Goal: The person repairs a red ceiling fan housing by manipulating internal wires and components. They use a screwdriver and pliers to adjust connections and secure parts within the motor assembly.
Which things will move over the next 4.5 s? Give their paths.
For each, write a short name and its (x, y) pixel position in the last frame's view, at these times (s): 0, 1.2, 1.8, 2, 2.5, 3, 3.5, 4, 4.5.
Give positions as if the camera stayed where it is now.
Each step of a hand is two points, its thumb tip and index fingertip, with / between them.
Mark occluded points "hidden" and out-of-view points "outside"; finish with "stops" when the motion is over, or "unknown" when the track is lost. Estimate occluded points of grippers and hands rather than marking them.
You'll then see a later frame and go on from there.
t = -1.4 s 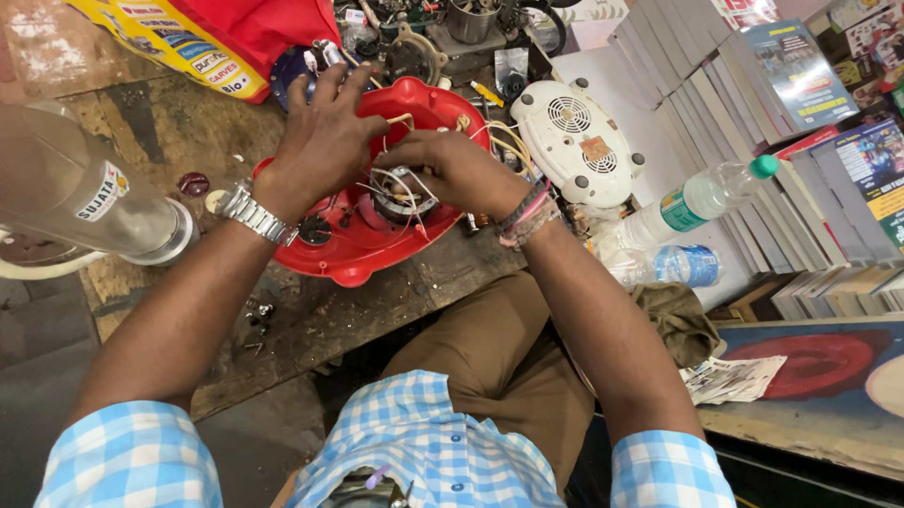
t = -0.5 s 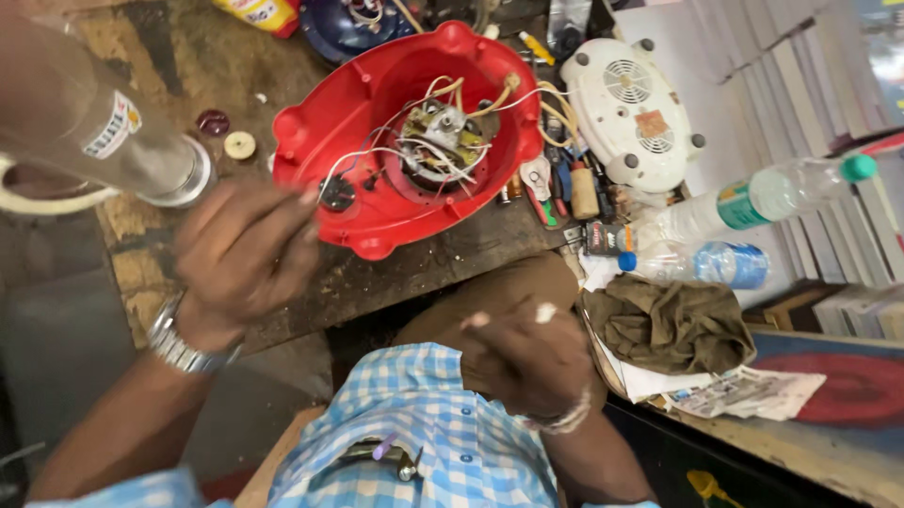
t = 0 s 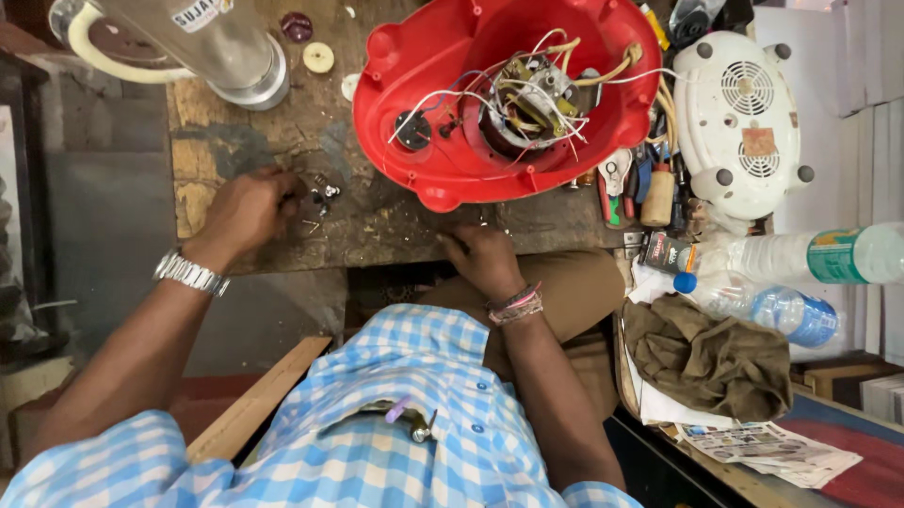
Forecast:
orange-handled screwdriver: (582, 174) (582, 174) (582, 174) (582, 174) (601, 168) (626, 160) (843, 248) (874, 214) (896, 214)
small metal screw: hidden hidden hidden hidden hidden hidden (508, 107) (530, 82) (525, 85)
left hand: (297, 204)/(300, 188) (315, 246)/(314, 237) (307, 241)/(308, 223) (343, 231)/(347, 209) (416, 240)/(422, 218) (448, 245)/(451, 228) (489, 125)/(510, 99) (515, 96)/(532, 68) (512, 104)/(525, 78)
right hand: (439, 241)/(440, 231) (439, 257)/(438, 247) (437, 250)/(436, 240) (501, 222)/(507, 200) (577, 168)/(591, 156) (619, 188)/(649, 170) outside outside (858, 239)/outside

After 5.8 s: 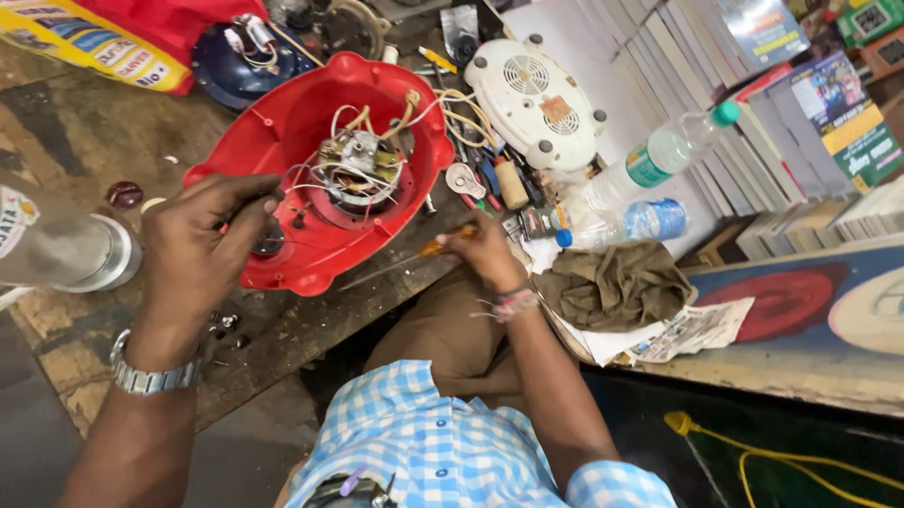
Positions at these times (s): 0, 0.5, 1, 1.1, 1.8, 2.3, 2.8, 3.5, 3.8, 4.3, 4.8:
orange-handled screwdriver: (417, 254) (399, 267) stops
small beige bottle with red nozzle: (510, 181) (510, 181) (511, 184) (511, 185) (512, 190) (443, 205) (454, 218) stops
small white round plastic part: (462, 179) (462, 179) (462, 179) (462, 179) (462, 179) (462, 179) (462, 179) (455, 178) (515, 169) (471, 13) outside
small metal screw: (278, 195) (256, 208) (272, 211) (277, 212) (267, 219) (265, 216) (273, 223) (260, 230) (268, 226) hidden hidden
left hand: (269, 204)/(269, 181) (251, 211)/(244, 201) (263, 214)/(260, 208) (266, 215)/(264, 209) (253, 217)/(250, 213) (254, 218)/(251, 215) (260, 225)/(257, 221) (243, 233)/(241, 225) (252, 228)/(250, 216) (234, 242)/(227, 234) (242, 251)/(240, 246)
right hand: (443, 241)/(461, 224) (434, 257)/(438, 243) (482, 200)/(494, 163) (473, 196)/(488, 160) (506, 202)/(544, 174) (446, 229)/(456, 187) (451, 238)/(461, 212) (468, 202)/(457, 183) (514, 210)/(521, 183) (463, 64)/(473, 33) outside

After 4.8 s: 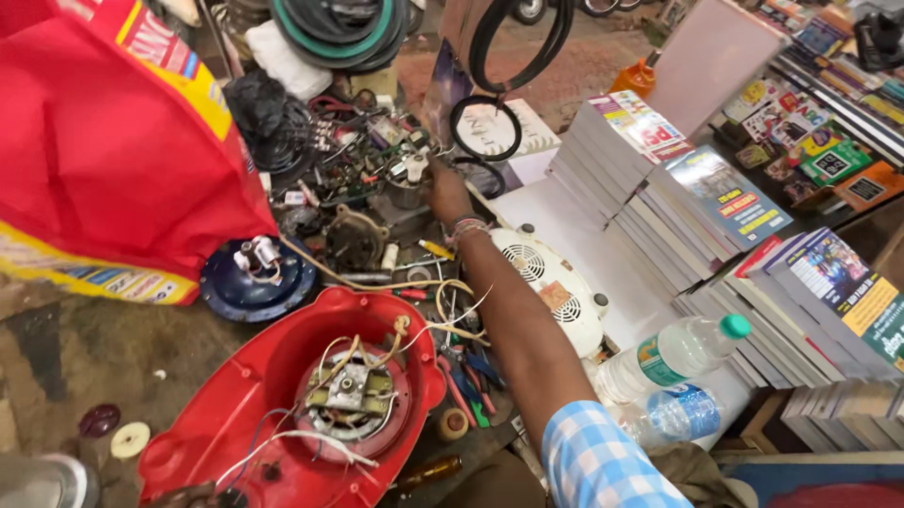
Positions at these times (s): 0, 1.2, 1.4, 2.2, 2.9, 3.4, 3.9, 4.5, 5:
blue-handled long-nose pliers: hidden (491, 345) (494, 338) (564, 403) outside outside outside outside outside
small white round plastic part: (414, 168) (422, 192) (422, 192) (422, 192) (422, 192) (422, 192) (422, 192) (422, 192) hidden
left hand: (209, 487)/(208, 479) outside outside outside outside/(269, 503) outside outside outside/(372, 497) outside/(362, 454)
right hand: (421, 190)/(423, 154) (492, 341)/(494, 336) (492, 329)/(496, 324) (616, 431)/(587, 425) outside outside outside outside outside/(406, 452)

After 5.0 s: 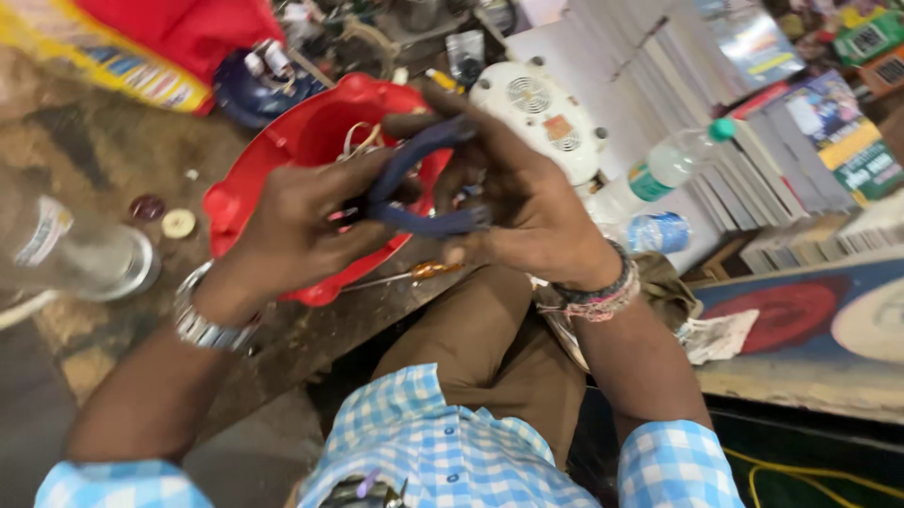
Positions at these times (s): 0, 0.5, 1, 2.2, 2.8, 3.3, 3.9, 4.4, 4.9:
blue-handled long-nose pliers: (403, 190) (476, 140) (488, 123) (444, 148) (444, 145) (435, 147) (434, 143) (541, 137) (523, 209)
small metal screw: (326, 199) (403, 182) (415, 155) hidden hidden hidden hidden hidden hidden
left hand: (389, 225)/(399, 146) (368, 263)/(302, 131) (354, 304)/(362, 268) (360, 291)/(384, 255) (362, 291)/(384, 255) (365, 289)/(386, 256) stops
right hand: (448, 250)/(443, 95) (471, 169)/(512, 74) (491, 142)/(538, 65) (435, 171)/(457, 108) (435, 169)/(456, 105) (424, 173)/(454, 105) (424, 175)/(423, 152) (560, 160)/(572, 137) (522, 244)/(518, 225)

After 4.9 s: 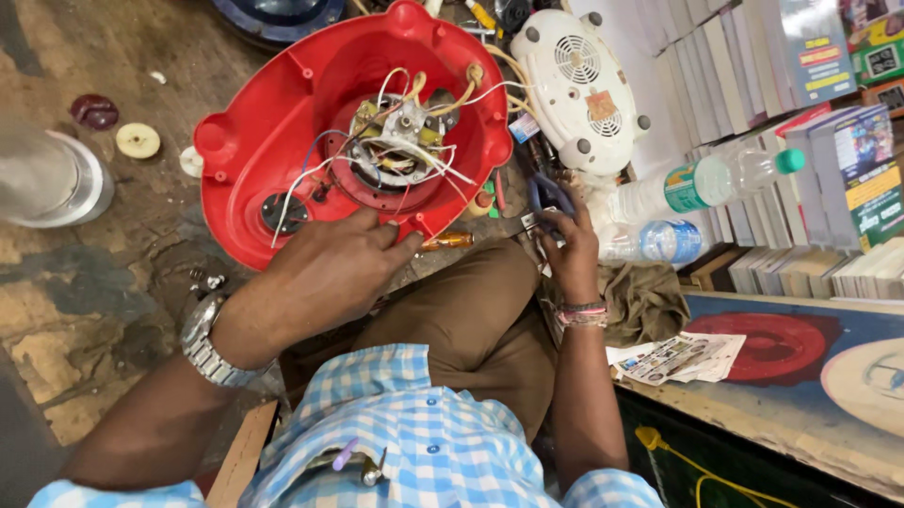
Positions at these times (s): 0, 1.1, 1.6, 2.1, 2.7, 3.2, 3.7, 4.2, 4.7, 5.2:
orange-handled screwdriver: (441, 241) (647, 242) (524, 136) (523, 124) (495, 131) (514, 119) (507, 129) (519, 112) (527, 107) (532, 111)
left hand: (383, 272)/(412, 239) (391, 260)/(397, 251) (388, 256)/(383, 250) (391, 259)/(394, 251) (390, 261)/(397, 250) (391, 261)/(393, 251) (386, 264)/(395, 247) stops
right hand: (537, 231)/(538, 211) (653, 248)/(726, 217) (548, 118)/(595, 57) (537, 101)/(579, 52) (507, 130)/(520, 62) (502, 114)/(537, 41) (504, 127)/(510, 58) (498, 111)/(529, 55) (493, 122)/(501, 55) (494, 116)/(521, 54)

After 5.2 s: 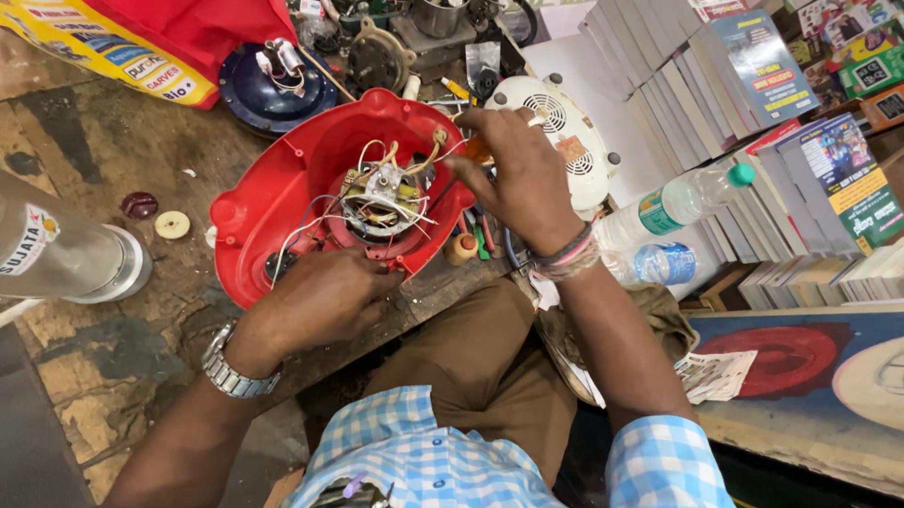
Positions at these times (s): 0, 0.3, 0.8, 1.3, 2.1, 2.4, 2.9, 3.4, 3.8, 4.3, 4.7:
red plastic housing with motor and wires: (343, 200) (345, 199) (342, 200) (339, 200) (339, 200) (339, 204) (338, 203) (344, 208) (351, 200) (392, 240) (392, 240)
orange-handled screwdriver: (468, 158) (469, 161) (467, 160) (464, 168) (451, 183) (453, 171) (462, 172) (462, 150) (635, 203) (627, 280) (626, 400)
left hand: (373, 307)/(386, 287) (374, 306)/(386, 289) (377, 310)/(389, 288) (378, 310)/(388, 288) (382, 318)/(398, 286) (378, 321)/(396, 286) (379, 324)/(398, 293) (364, 282)/(364, 263) (253, 155)/(251, 191) (283, 285)/(298, 275) (193, 350)/(191, 350)
right hand: (455, 168)/(468, 116) (458, 169)/(472, 114) (454, 173)/(457, 125) (456, 168)/(458, 121) (491, 132)/(470, 132) (456, 102)/(443, 124) (509, 106)/(484, 135) (445, 150)/(455, 97) (650, 220)/(710, 179) (685, 323)/(682, 286) (665, 373)/(648, 337)

